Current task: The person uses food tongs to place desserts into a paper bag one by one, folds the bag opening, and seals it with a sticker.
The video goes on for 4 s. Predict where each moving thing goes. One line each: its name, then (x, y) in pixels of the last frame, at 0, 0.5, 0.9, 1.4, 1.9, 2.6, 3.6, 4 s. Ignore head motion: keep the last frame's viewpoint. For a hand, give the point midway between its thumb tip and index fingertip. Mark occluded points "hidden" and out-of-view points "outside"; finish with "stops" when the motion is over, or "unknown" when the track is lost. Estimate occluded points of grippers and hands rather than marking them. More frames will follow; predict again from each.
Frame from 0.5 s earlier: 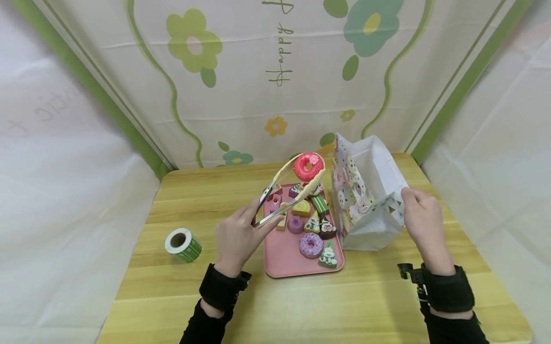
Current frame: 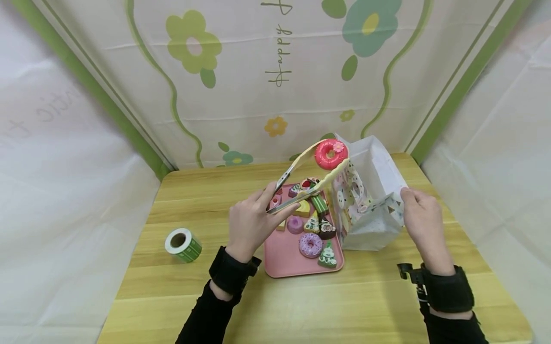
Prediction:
cream-tipped metal tongs: (300, 181) (323, 173) (334, 174) (336, 175) (337, 175) (295, 186) (280, 242) (279, 250)
red glazed donut: (331, 155) (358, 148) (370, 151) (371, 154) (366, 160) hidden hidden hidden
left hand: (287, 199) (309, 191) (318, 191) (320, 191) (322, 190) (287, 203) (271, 254) (271, 262)
right hand: (405, 194) (410, 200) (410, 199) (411, 199) (410, 199) (409, 190) (398, 174) (393, 167)

